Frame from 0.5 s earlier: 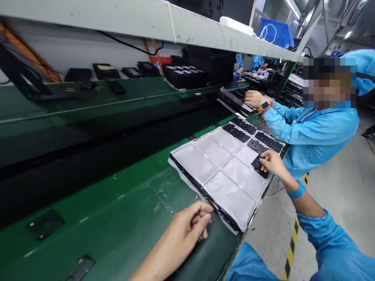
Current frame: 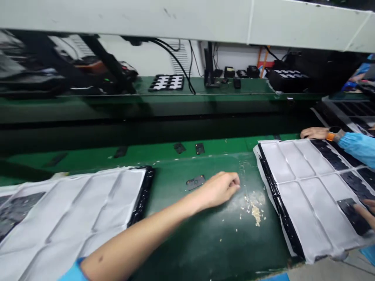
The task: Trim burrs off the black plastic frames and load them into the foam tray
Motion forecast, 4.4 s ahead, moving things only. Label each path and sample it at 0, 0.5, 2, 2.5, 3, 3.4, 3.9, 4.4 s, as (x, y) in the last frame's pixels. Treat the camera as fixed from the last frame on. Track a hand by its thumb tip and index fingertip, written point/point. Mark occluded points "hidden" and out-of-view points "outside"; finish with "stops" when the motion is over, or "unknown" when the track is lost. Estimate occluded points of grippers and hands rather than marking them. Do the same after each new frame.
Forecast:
black plastic frame: (200, 148) (208, 143) (231, 213) (233, 216) (233, 213) (232, 210) (231, 210) (236, 207)
left hand: (236, 184)/(238, 188) (212, 148)/(209, 145) (221, 219)/(221, 231) (223, 222)/(222, 234) (225, 217)/(224, 227) (220, 209)/(228, 216) (222, 205)/(228, 213) (227, 203)/(232, 210)

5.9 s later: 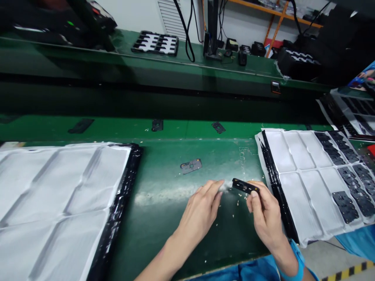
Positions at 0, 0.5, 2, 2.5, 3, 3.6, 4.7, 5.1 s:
black plastic frame: (246, 187) (236, 201) (230, 209) (226, 211) (227, 211) (223, 214) (190, 167) (190, 167)
left hand: (219, 194)/(228, 184) (230, 201)/(231, 208) (221, 205)/(226, 214) (217, 201)/(218, 218) (222, 209)/(220, 221) (217, 214)/(220, 217) (243, 205)/(239, 183) (222, 194)/(225, 173)
right hand: (253, 193)/(243, 186) (246, 197)/(240, 197) (240, 204)/(235, 204) (236, 209)/(230, 207) (235, 200)/(230, 207) (231, 201)/(229, 212) (253, 188)/(259, 171) (229, 213)/(236, 189)

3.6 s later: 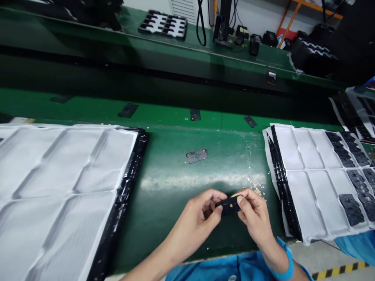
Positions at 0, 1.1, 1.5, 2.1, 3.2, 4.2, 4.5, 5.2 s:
black plastic frame: (229, 205) (196, 156) stops
black plastic frame: (128, 110) (128, 110) (128, 110) (128, 110) (128, 110) (242, 185) (246, 201) (247, 201)
left hand: (224, 206)/(226, 209) (247, 199)/(243, 177) (228, 186)/(232, 166) (250, 186)/(257, 174) (224, 175)/(226, 178) (234, 186)/(229, 194) (200, 173)/(203, 159) (194, 160)/(195, 158)
right hand: (238, 194)/(234, 204) (258, 183)/(265, 167) (233, 205)/(242, 182) (266, 193)/(267, 179) (246, 190)/(244, 189) (246, 188)/(242, 177) (246, 191)/(242, 197) (237, 194)/(235, 199)

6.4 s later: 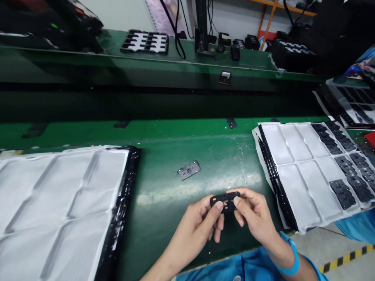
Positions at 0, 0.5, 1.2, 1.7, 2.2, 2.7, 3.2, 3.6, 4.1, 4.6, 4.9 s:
black plastic frame: (225, 201) (220, 206) (214, 207) (217, 206) (224, 199) (223, 200) (221, 196) (218, 198) (218, 201) stops
left hand: (227, 202)/(225, 218) (217, 201)/(219, 224) (213, 196)/(213, 214) (215, 202)/(212, 215) (219, 201)/(224, 195) (219, 194)/(224, 200) (219, 190)/(223, 198) (218, 192)/(224, 198) (216, 194)/(224, 198) (217, 195)/(223, 201) (215, 196)/(223, 203)
right hand: (235, 197)/(227, 199) (234, 199)/(227, 201) (231, 208)/(220, 201) (232, 204)/(223, 200) (238, 195)/(229, 192) (237, 196)/(229, 194) (233, 194)/(226, 195) (233, 197)/(226, 197) (232, 199)/(224, 197) stops

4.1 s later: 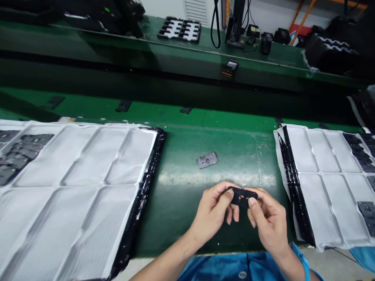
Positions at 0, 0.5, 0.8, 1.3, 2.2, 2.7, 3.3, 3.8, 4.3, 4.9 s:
black plastic frame: (243, 197) (242, 198) (241, 200) (237, 202) (221, 201) (209, 165) stops
black plastic frame: (187, 109) (187, 109) (187, 109) (187, 109) (187, 109) (187, 109) (260, 148) hidden hidden (277, 220)
left hand: (236, 189)/(241, 195) (236, 191)/(240, 197) (235, 191)/(239, 200) (230, 191)/(236, 202) (212, 192)/(216, 199) (199, 162)/(200, 164) unknown
right hand: (251, 198)/(242, 194) (250, 198)/(241, 194) (249, 199)/(240, 195) (246, 207)/(236, 199) (232, 199)/(224, 194) (238, 199)/(231, 190) (244, 206)/(235, 196) (259, 188)/(245, 188) (256, 198)/(244, 197) (253, 193)/(243, 196)

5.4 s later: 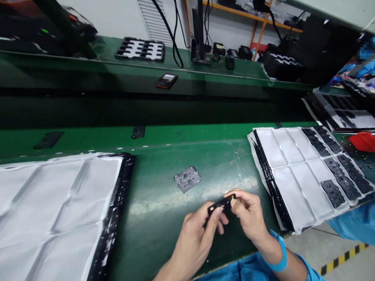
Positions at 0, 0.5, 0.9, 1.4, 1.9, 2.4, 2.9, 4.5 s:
black plastic frame: (221, 205) (230, 198) (227, 200) (228, 199) (228, 197) (231, 194) (227, 192) (254, 207)
left hand: (221, 209)/(226, 222) (223, 201)/(228, 217) (217, 195)/(219, 215) (217, 198)/(217, 211) (217, 193)/(216, 209) (219, 212)/(223, 196) (221, 196)/(223, 208) unknown
right hand: (230, 201)/(223, 202) (236, 198)/(232, 203) (236, 203)/(235, 217) (236, 200)/(238, 217) (235, 199)/(238, 217) (239, 194)/(238, 206) (232, 202)/(227, 194) (235, 194)/(233, 199)

